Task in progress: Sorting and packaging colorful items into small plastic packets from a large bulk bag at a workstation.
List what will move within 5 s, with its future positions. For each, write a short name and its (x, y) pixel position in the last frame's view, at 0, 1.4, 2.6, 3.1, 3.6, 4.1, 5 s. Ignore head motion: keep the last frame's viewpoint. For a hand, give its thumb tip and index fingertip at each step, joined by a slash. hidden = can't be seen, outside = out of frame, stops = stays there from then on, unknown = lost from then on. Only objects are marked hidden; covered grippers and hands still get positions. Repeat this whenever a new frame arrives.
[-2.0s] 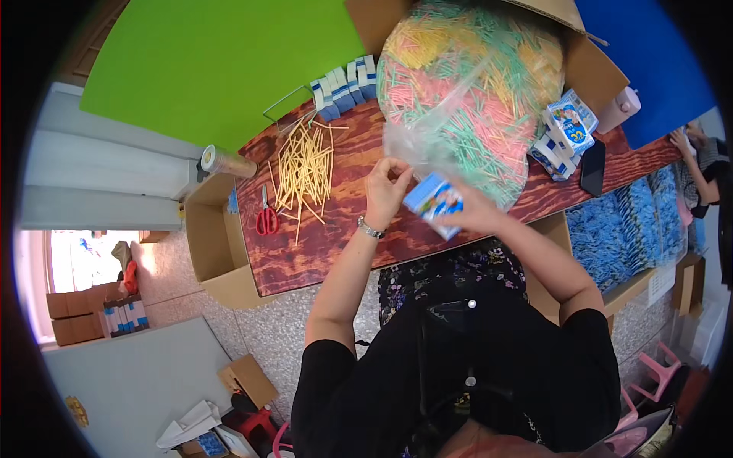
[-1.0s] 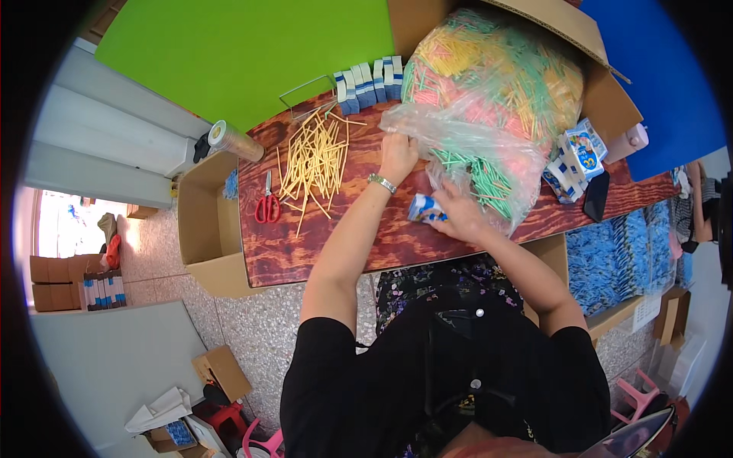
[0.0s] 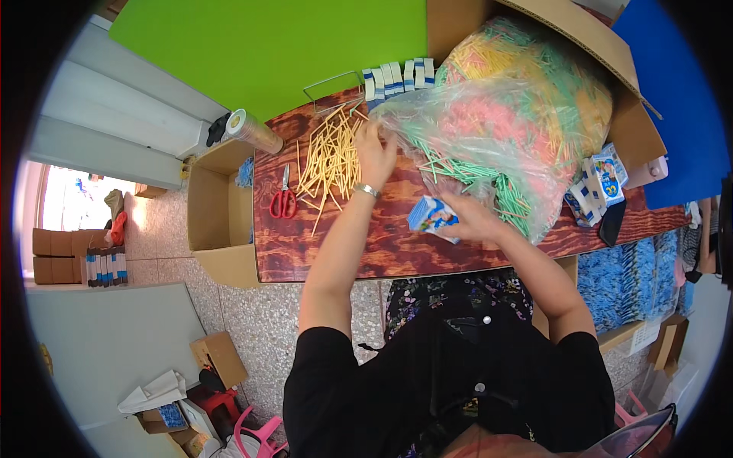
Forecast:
large clear bag of colorful sticks: (510, 126) (500, 128) (497, 129) (497, 129) (497, 129) (497, 129) (496, 141)
small stack of blue-and-white packets: (434, 218) (428, 181) (442, 196) (446, 199) (451, 205) (482, 210) (511, 247)
left hand: (392, 135)/(379, 119) (417, 170)/(423, 164) (415, 183)/(431, 182) (386, 190)/(397, 191) (431, 200)/(433, 197) (454, 210)/(454, 198) (476, 242)/(488, 230)
right hand: (440, 235)/(439, 202) (444, 174)/(443, 140) (444, 192)/(445, 174) (457, 194)/(452, 183) (441, 200)/(445, 182) (469, 203)/(471, 188) (527, 186)/(522, 164)

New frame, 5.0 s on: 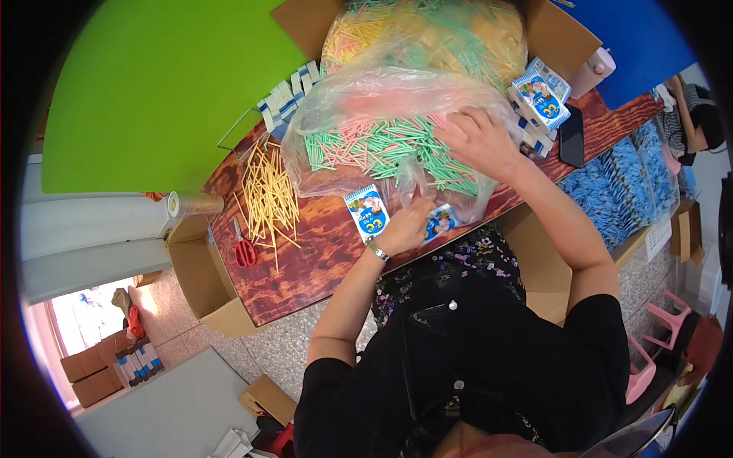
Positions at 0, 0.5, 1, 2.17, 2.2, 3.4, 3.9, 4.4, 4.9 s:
small stack of blue-and-white packets: (438, 223) (438, 223) (438, 223) (438, 223) (459, 227) (407, 36) (401, 24) (403, 47) (382, 116)
bundle of blue printed packets: (541, 98) (541, 98) (541, 98) (541, 98) (541, 98) (541, 98) (540, 89) (469, 55) (463, 70)
left hand: (427, 220)/(435, 203) (414, 230)/(420, 217) (379, 223)/(380, 215) (445, 233)/(446, 220) (448, 234)/(449, 223) (379, 32)/(394, 28) (382, 23)/(399, 16) (386, 40)/(400, 39) (372, 114)/(382, 104)
right hand: (456, 144)/(440, 125) (428, 204)/(417, 184) (441, 216)/(433, 209) (464, 196)/(458, 158) (462, 194)/(456, 156) (530, 139)/(540, 112) (533, 119)/(542, 85) (472, 84)/(472, 49) (473, 92)/(466, 54)

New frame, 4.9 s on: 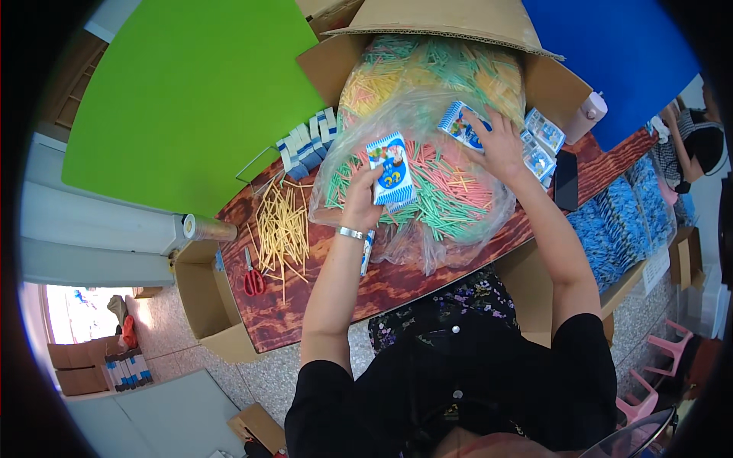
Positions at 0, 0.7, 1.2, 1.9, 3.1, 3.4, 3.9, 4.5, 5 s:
small stack of blue-and-white packets: (391, 169) (378, 160) (401, 237) (406, 243) (399, 244) stops
blue-and-white packet: hidden hidden hidden hidden (439, 267) (441, 264) (471, 280) (479, 262) (477, 257)
bundle of blue printed packets: (464, 125) (424, 84) stops
left hand: (381, 165)/(391, 156) (366, 154)/(374, 144) (397, 237)/(394, 229) (381, 263)/(366, 240) (433, 274)/(424, 272) (441, 278)/(429, 275) (455, 285)/(459, 274) (466, 267)/(469, 255) (468, 263)/(466, 250)
right hand: (472, 146)/(467, 110) (431, 104)/(421, 76) (404, 235)/(412, 216) (408, 238)/(417, 225) (443, 263)/(442, 253) (466, 243)/(462, 232) (492, 236)/(490, 232) (484, 221)/(484, 210) (481, 213)/(483, 201)

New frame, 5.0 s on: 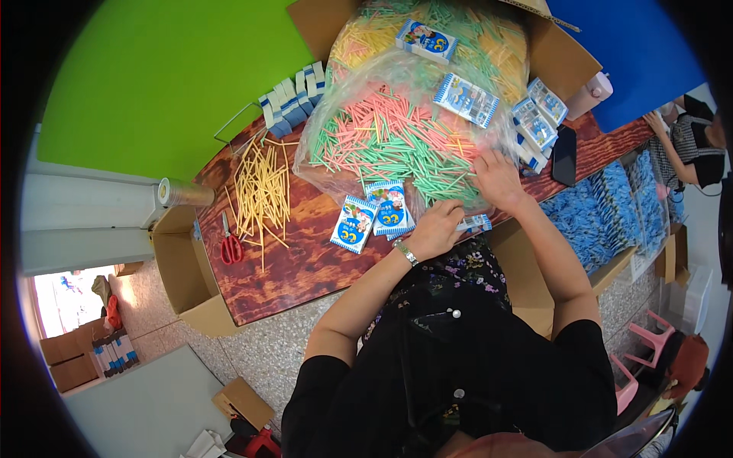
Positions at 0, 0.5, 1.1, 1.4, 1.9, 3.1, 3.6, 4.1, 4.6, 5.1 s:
blue-and-white packet: (472, 224) (466, 207) (441, 137) (449, 142) (425, 181) (344, 222) (352, 218) (356, 218) (353, 218) (357, 205)
handful of mostly green sticks: hidden (480, 152) (474, 179) (473, 180) (451, 137) (397, 185) (394, 178) (382, 189) (372, 205) hidden
left hand: (462, 230)/(460, 216) (460, 220)/(455, 207) (439, 134)/(450, 130) (445, 133)/(456, 129) (423, 179)/(430, 165) (350, 224)/(351, 221) (361, 226)/(352, 217) (369, 221)/(356, 210) (359, 227)/(352, 211) (366, 216)/(352, 201)
right hand: (477, 179)/(480, 166) (475, 150)/(475, 131) (463, 164)/(458, 170) (454, 164)/(451, 170) (442, 135)/(440, 147) (405, 192)/(406, 188) (393, 192)/(397, 184) (382, 209)/(389, 191) (390, 211)/(395, 191) (362, 193)/(332, 167)

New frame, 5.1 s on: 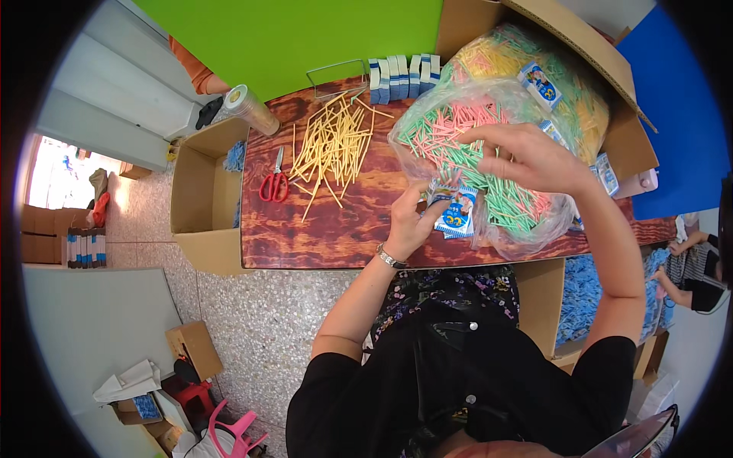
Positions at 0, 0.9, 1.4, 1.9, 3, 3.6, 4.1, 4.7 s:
blue-and-white packet: (425, 208) (425, 208) (425, 208) (431, 203) (437, 217) (424, 222) stops
blue-and-white packet: (441, 192) (392, 180) (405, 145) (412, 147) stops
blue-and-white packet: hidden hidden hidden hidden (456, 224) (476, 226) (477, 226) (474, 218)
handful of mostly green sticks: hidden hidden hidden hidden hidden hidden (508, 201) (535, 174)
left hand: (444, 205)/(437, 187) (387, 182)/(389, 182) (401, 142)/(398, 143) (426, 216)/(424, 191) (440, 225)/(438, 199) (472, 234)/(458, 231) (475, 233)/(460, 231) (474, 224)/(471, 217)
right hand: (480, 179)/(462, 146) (435, 180)/(431, 169) (428, 198)/(440, 190) (448, 201)/(458, 184) (472, 191)/(471, 179) (514, 224)/(511, 211) (502, 210)/(506, 201) (525, 184)/(522, 181)

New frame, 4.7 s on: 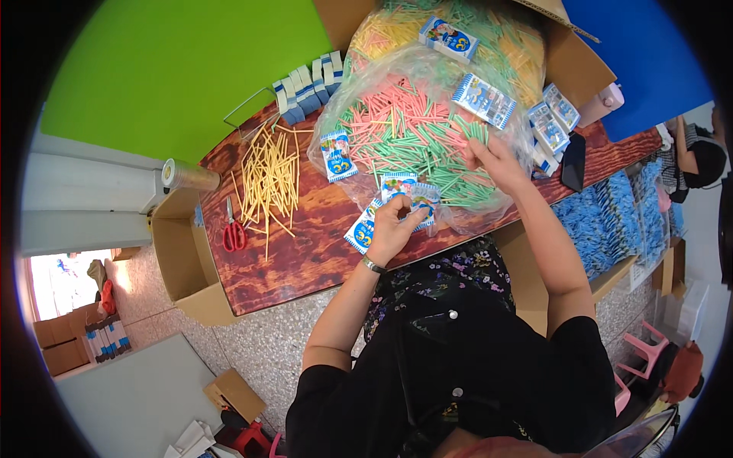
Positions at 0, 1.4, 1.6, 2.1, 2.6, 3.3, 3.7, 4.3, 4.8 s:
blue-and-white packet: (423, 204) (438, 183) (390, 197) (359, 207) (355, 192) (358, 190) (358, 167) (347, 160) (342, 171)
handful of mostly green sticks: (475, 135) (445, 140) (403, 145) (371, 166) (365, 179) (369, 178) hidden hidden hidden
left hand: (425, 209)/(420, 203) (431, 184)/(439, 174) (395, 205)/(396, 196) (359, 209)/(348, 209) (366, 196)/(351, 190) (364, 196)/(351, 190) (367, 187)/(353, 174) (344, 172)/(337, 164) (389, 183)/(379, 168)
right hand: (467, 150)/(465, 147) (436, 140)/(428, 141) (400, 152)/(406, 151) (379, 170)/(379, 162) (381, 183)/(382, 170) (387, 175)/(387, 166) (378, 177)/(345, 147) (410, 182)/(409, 163) (407, 167)/(406, 157)

